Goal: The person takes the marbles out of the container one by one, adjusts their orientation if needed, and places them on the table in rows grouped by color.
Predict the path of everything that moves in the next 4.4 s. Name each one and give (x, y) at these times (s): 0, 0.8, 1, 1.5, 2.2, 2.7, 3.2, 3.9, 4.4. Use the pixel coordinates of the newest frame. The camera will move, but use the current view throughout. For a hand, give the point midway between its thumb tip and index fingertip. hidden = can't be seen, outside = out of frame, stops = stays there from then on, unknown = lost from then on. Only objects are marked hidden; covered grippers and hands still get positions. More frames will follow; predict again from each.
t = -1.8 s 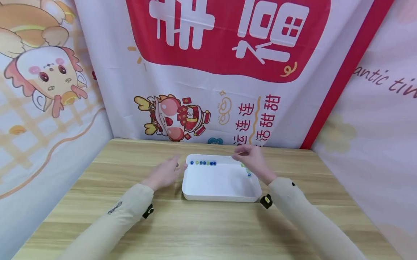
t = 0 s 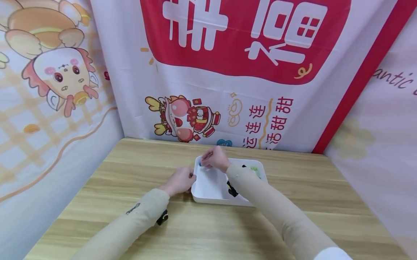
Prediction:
blue glass marble: (200, 164) (200, 164) hidden hidden hidden (211, 177) (205, 196) (202, 209) (202, 212)
left hand: (194, 178) (193, 179) (193, 179) (193, 181) (194, 182) (191, 187) stops
right hand: (198, 160) (197, 163) (195, 164) (196, 164) (206, 157) (209, 174) (203, 195) (201, 208) (200, 211)

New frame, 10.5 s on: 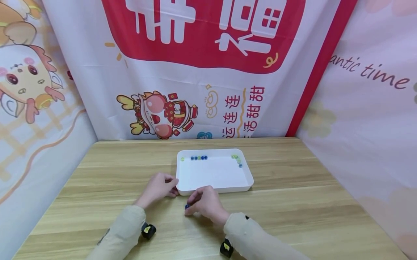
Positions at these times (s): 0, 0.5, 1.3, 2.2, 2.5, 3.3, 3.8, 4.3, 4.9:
right hand: (184, 207) (184, 207) (185, 207) (198, 164) (207, 146) (207, 145) (202, 150) (202, 151) (204, 154)

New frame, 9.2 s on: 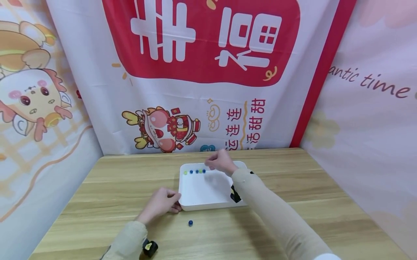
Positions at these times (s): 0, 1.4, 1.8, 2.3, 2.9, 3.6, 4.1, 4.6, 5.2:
blue glass marble: hidden (200, 171) (198, 185) (197, 210) (201, 220) stops
right hand: (202, 162) (197, 169) (195, 185) (194, 209) (198, 219) (196, 220) stops

